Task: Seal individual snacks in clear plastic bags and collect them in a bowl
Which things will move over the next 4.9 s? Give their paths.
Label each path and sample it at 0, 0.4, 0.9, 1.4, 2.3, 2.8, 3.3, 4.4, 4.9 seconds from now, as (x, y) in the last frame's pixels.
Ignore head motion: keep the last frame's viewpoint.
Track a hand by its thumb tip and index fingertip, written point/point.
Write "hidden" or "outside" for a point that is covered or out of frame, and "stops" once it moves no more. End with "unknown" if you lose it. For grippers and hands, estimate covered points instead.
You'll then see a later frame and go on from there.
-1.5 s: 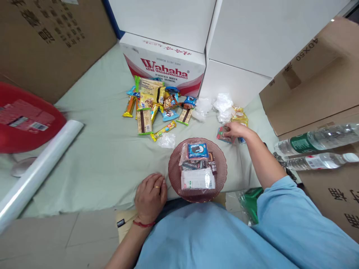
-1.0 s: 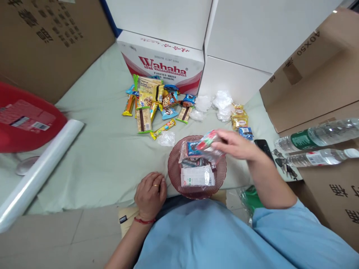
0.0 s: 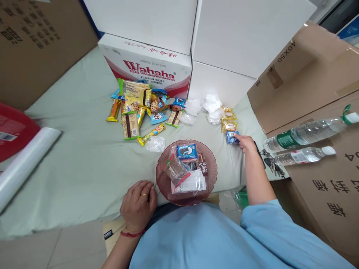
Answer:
wrapped dark blue snack packet: (232, 137) (236, 152) (199, 170) (203, 161) stops
wrapped yellow snack packet: (229, 126) (229, 126) (229, 126) (228, 128) (183, 189) (197, 181) stops
wrapped yellow snack packet: (228, 117) (228, 117) (228, 117) (228, 117) (228, 117) (228, 117) (232, 123) (177, 161) (174, 161)
left hand: (152, 186)/(154, 184) (149, 183)/(148, 173) (190, 182)/(200, 168) (191, 179)/(201, 166) (174, 193)/(180, 186) (190, 186)/(198, 178) (191, 184)/(199, 175) (175, 177)/(182, 161) (173, 174)/(182, 160)
right hand: (233, 133)/(235, 139) (239, 150)/(236, 147) (201, 155)/(199, 146) (229, 125)/(233, 125) (187, 184)/(187, 180) (233, 128)/(230, 134) (232, 118)/(237, 120) (227, 116)/(227, 115) (228, 116)/(228, 113)

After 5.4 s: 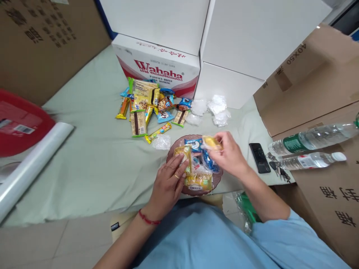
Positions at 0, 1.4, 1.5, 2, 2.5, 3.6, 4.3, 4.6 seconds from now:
wrapped yellow snack packet: (182, 159) (241, 106) stops
small wrapped yellow snack packet: (211, 143) (254, 116) stops
pink translucent bowl: (195, 165) (239, 146) (247, 138) (244, 120) stops
clear plastic wrap piece: (162, 142) (162, 142) (162, 142) (162, 142) (162, 142) (157, 144) (173, 145) (178, 145)
left hand: (183, 175)/(191, 161) (183, 168)/(186, 153) (177, 170)/(180, 160) (145, 186)/(148, 178) (145, 185)/(146, 177) (133, 189)/(137, 183) (175, 146)/(173, 150) (172, 147)/(170, 150)
right hand: (208, 151)/(211, 140) (254, 156)/(253, 157) (259, 149)/(260, 151) (251, 129)/(247, 134) (248, 105)/(246, 96) (160, 145)/(159, 143) (180, 147)/(177, 146) (185, 142)/(185, 144)

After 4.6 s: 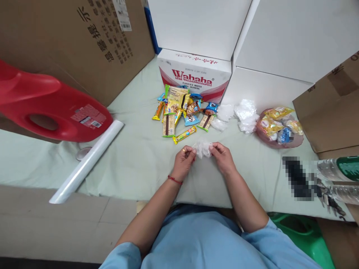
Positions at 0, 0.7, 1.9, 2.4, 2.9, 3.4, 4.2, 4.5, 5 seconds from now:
clear plastic wrap piece: (203, 149) (203, 152) (203, 154) (200, 158) (196, 159) (198, 156) (203, 152) (202, 151) (213, 145)
left hand: (196, 150)/(194, 153) (195, 152)/(194, 149) (198, 157)/(190, 154) (189, 149)/(188, 155) (188, 150)/(189, 155) (171, 145)/(172, 150) (177, 156)/(173, 153) (185, 153)/(187, 157) (197, 147)/(197, 151)
right hand: (209, 147)/(209, 149) (211, 146)/(210, 149) (212, 149)/(212, 150) (213, 145)/(213, 149) (207, 150)/(208, 150) (230, 140)/(232, 141) (190, 156)/(192, 158) (189, 154)/(193, 155) (197, 148)/(201, 151)

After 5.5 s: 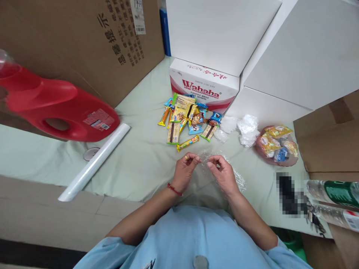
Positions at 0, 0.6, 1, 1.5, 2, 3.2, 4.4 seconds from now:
clear plastic wrap piece: (219, 168) (204, 169) (203, 162) (199, 166) (206, 166) (197, 167) (197, 176)
left hand: (200, 157)/(198, 160) (180, 146)/(178, 154) (178, 145)/(177, 151) (176, 143)/(174, 145) (192, 165)/(188, 175) (170, 167)/(167, 163) (177, 172)/(182, 161)
right hand: (208, 163)/(209, 161) (226, 160)/(227, 164) (232, 156)/(232, 156) (207, 170)/(204, 170) (188, 188)/(180, 190) (234, 168)/(227, 172) (204, 136)/(201, 130)

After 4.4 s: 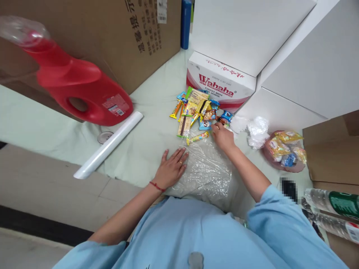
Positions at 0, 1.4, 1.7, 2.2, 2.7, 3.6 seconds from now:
clear plastic wrap piece: (203, 170) (207, 174) (208, 171) (211, 160) (209, 157) (207, 167)
light blue snack packet: (205, 125) (206, 168) (212, 166) (212, 166) (212, 166) (209, 165)
left hand: (185, 165)/(190, 154) (187, 175)/(192, 160) (174, 190)/(193, 183) (187, 161)/(187, 163) (187, 164)/(195, 157) (184, 153)/(179, 147)
right hand: (214, 133)/(211, 126) (211, 173)/(205, 159) (223, 199)/(219, 184) (235, 172)/(231, 174) (219, 150)/(219, 139) (210, 173)/(201, 165)

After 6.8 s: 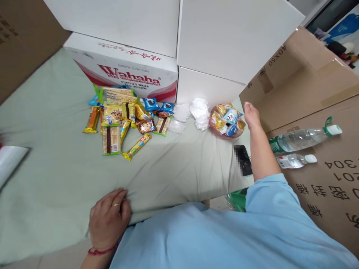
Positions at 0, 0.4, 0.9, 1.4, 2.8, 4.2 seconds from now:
clear plastic wrap piece: (177, 127) (177, 127) (175, 126) (164, 164) (159, 172) (156, 170)
left hand: (124, 200)/(127, 191) (124, 200)/(127, 192) (122, 202)/(127, 195) (159, 175)/(159, 171) (144, 176)/(144, 179) (150, 181)/(153, 194)
right hand: (243, 103)/(241, 100) (229, 108)/(228, 106) (177, 132)/(177, 129) (159, 170)/(166, 170) (173, 172)/(174, 171) (178, 174)/(179, 177)

